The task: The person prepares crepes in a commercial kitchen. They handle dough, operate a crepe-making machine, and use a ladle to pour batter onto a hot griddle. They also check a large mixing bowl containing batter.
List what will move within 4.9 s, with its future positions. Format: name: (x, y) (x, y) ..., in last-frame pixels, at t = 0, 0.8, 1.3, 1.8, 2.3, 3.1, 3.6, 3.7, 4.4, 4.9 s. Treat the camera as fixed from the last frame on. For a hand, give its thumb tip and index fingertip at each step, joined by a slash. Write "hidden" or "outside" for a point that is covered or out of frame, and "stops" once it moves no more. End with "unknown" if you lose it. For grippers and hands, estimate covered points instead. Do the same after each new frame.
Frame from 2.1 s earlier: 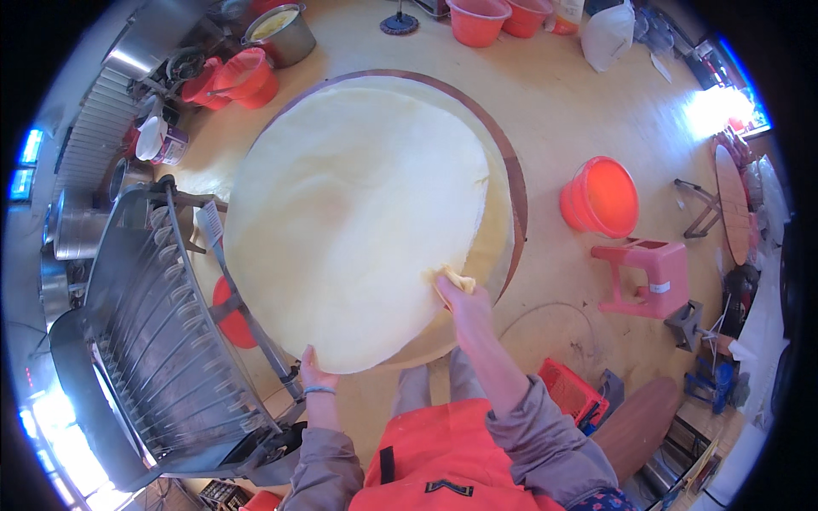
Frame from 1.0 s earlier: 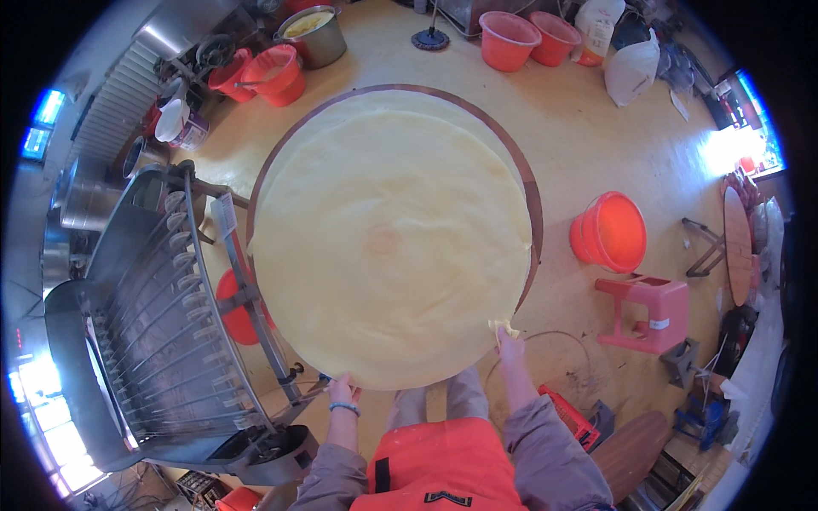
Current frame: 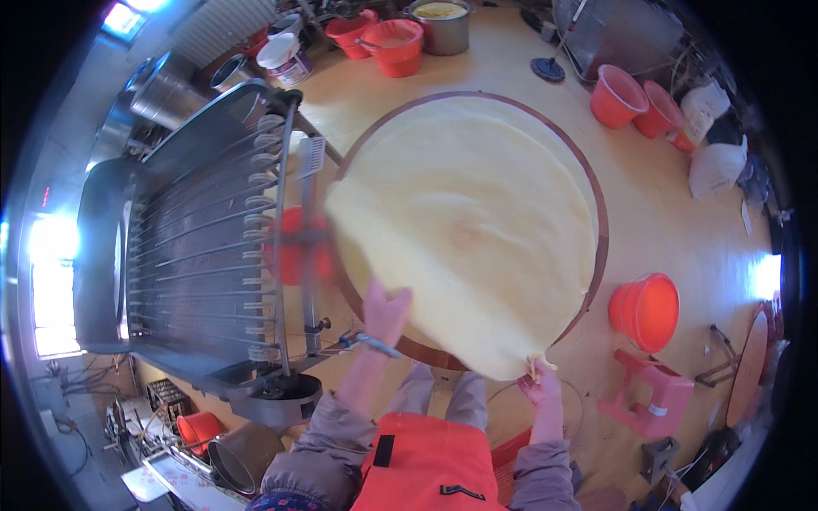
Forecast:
large round crepe: (463, 243) (462, 233) (461, 225) (446, 228) (409, 214) (409, 214) (409, 214) (409, 214) hidden hidden
small folded piece of crepe: (537, 365) (553, 346) (545, 332) (526, 370) (335, 419) outside (150, 504) (134, 501) hidden hidden
left hand: (407, 292)/(396, 277) (388, 327)/(381, 321) (384, 300)/(377, 297) (387, 310)/(381, 307) (363, 470)/(369, 470) (329, 501)/(329, 499) (297, 489)/(297, 487) (291, 489)/(292, 488) (204, 456)/(204, 456) (157, 430)/(158, 429)
right hand: (539, 357)/(533, 356) (547, 340)/(546, 336) (541, 327)/(540, 323) (526, 367)/(520, 367) (340, 425)/(338, 428) outside/(187, 509) (151, 506)/(151, 503) (134, 502)/(135, 501) (83, 451)/(84, 453) (80, 441)/(80, 444)

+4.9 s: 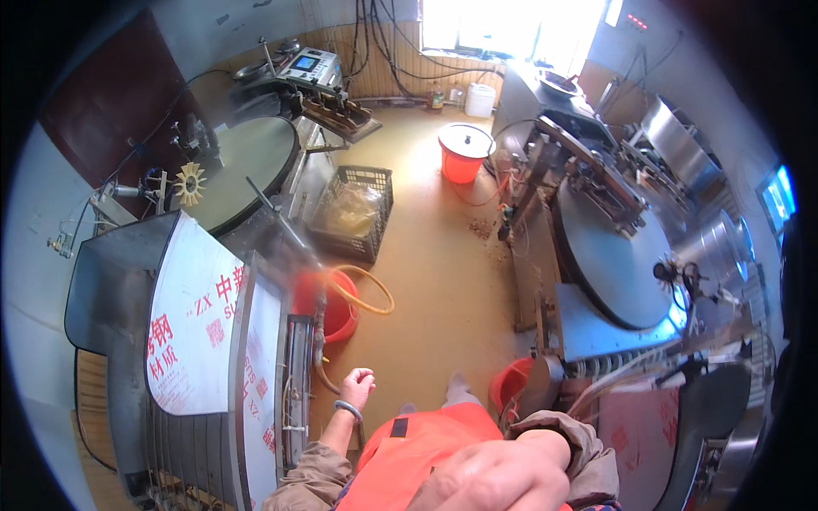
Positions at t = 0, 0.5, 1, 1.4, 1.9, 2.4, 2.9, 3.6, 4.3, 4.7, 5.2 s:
small folded piece of crepe: hidden hidden hidden (414, 64) (413, 78) (387, 67) (339, 70) (338, 74) (324, 70) (333, 71) (329, 77)
red-handled metal scraper: hidden hidden hidden hidden hidden (284, 59) (284, 59) (281, 72) (265, 82) (229, 121) (231, 128)
left hand: (371, 376)/(372, 374) (372, 295)/(372, 295) (386, 201)/(386, 200) (402, 122)/(401, 121) (406, 80)/(407, 83) (383, 70)/(383, 70) (338, 71)/(339, 71) (340, 73)/(336, 75) (326, 70)/(323, 70) (335, 71)/(331, 73) (331, 76)/(328, 79)
right hand: outside (589, 121)/(567, 101) (500, 32)/(495, 23) (411, 63)/(405, 66) (408, 76)/(403, 82) (382, 65)/(377, 71) (343, 61)/(340, 66) (281, 75)/(278, 75) (275, 83)/(267, 86) (238, 123)/(234, 125) (241, 130)/(236, 133)

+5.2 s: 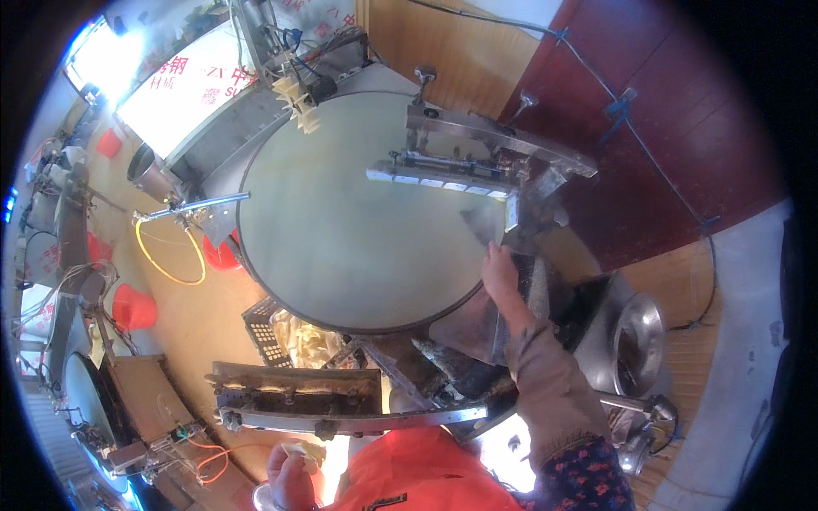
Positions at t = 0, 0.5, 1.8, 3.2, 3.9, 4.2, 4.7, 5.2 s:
small folded piece of crepe: (303, 454) (300, 452) (275, 470) (301, 507) (330, 488) (324, 489) (309, 490) (331, 491)
red-handled metal scraper: (487, 230) (493, 247) (402, 358) (423, 460) (585, 442) (607, 412) (594, 409) (596, 424)
left hand: (292, 455)/(295, 446) (288, 453)/(292, 444) (264, 474)/(270, 469) (288, 510)/(294, 505) (318, 491)/(324, 484) (309, 491)/(317, 488) (297, 495)/(305, 492) (321, 495)/(328, 487)
right hand: (488, 255)/(491, 246) (492, 267)/(499, 255) (437, 347)/(427, 341) (440, 462)/(426, 446) (572, 453)/(578, 450) (582, 422)/(588, 419) (592, 410)/(602, 400) (604, 406)/(627, 396)

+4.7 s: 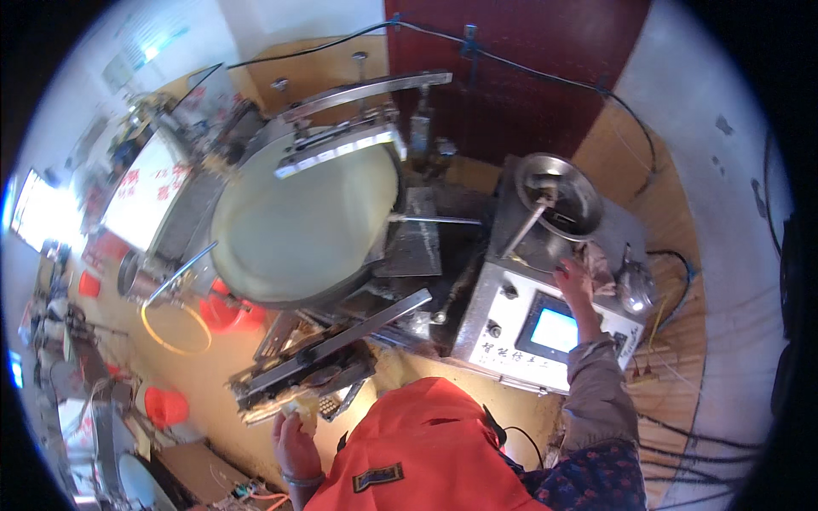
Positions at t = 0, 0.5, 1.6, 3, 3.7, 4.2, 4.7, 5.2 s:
small folded piece of crepe: (300, 409) (317, 401) (283, 399) (311, 374) (301, 364) (302, 380) (304, 377) (294, 382)
red-handled metal scraper: (550, 263) (562, 277) stops
brownish cloth rag: (597, 266) (592, 265) (385, 273) (425, 183) (443, 190) (426, 216) (429, 179) (455, 193)
left hand: (292, 417)/(298, 412) (308, 406)/(313, 397) (272, 402)/(274, 395) (301, 378)/(303, 371) (295, 368)/(298, 361) (292, 383)/(292, 377) (292, 381)/(292, 377) (284, 387)/(285, 383)
right hand: (561, 274)/(566, 261) (578, 270)/(596, 250) (395, 280)/(385, 273) (421, 181)/(427, 182) (446, 188)/(445, 188) (430, 224)/(430, 219) (430, 170)/(435, 170) (465, 181)/(469, 182)

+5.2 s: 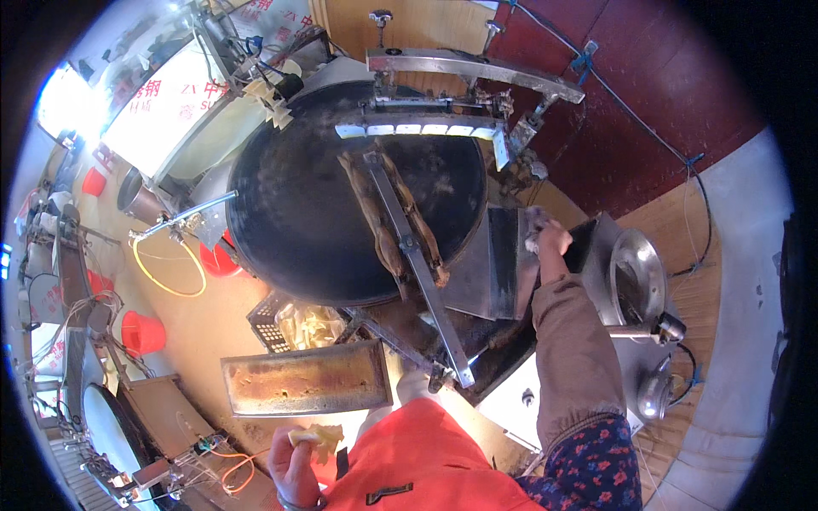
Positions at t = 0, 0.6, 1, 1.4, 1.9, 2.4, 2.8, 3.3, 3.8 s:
small folded piece of crepe: (318, 439) (321, 436) (324, 442) (310, 446) (298, 475) outside outside hidden hidden
brownish cloth rag: (536, 229) (523, 296) (507, 244) (534, 329) (519, 358) (642, 373) hidden hidden hidden
left hand: (305, 443)/(308, 439) (308, 438)/(312, 435) (310, 446)/(315, 443) (302, 457)/(300, 445) (292, 477)/(294, 470) outside outside unknown
right hand: (551, 221)/(553, 223) (522, 295)/(526, 289) (502, 251)/(509, 245) (520, 309)/(524, 309) (539, 366)/(532, 360) (637, 388)/(642, 375) (567, 427)/(565, 412) (431, 510)/(428, 505) outside

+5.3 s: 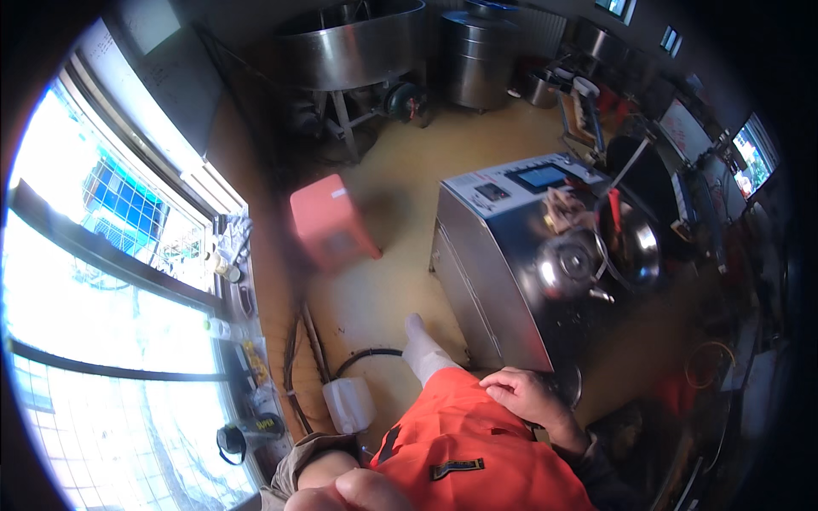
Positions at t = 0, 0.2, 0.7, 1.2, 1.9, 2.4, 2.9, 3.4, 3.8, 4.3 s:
small folded piece of crepe: hidden hidden hidden hidden hidden (541, 19) (530, 66) (543, 72) (550, 68) (566, 71)
blue-handled metal scraper: hidden hidden hidden hidden hidden hidden (576, 176) (609, 150) (642, 177) (627, 179)
left hand: outside (362, 330)/(338, 311) (333, 9)/(334, 12) outside outside (542, 17)/(544, 23) (532, 69)/(535, 70) (544, 73)/(546, 74) (552, 67)/(553, 69) (569, 68)/(569, 71)
right hand: (491, 388)/(486, 383) (447, 315)/(443, 311) (423, 172)/(420, 171) (444, 130)/(445, 132) (564, 172)/(571, 175) (574, 211)/(591, 221) (552, 166)/(562, 174) (592, 144)/(600, 149) (632, 176)/(640, 180) (627, 181)/(627, 184)

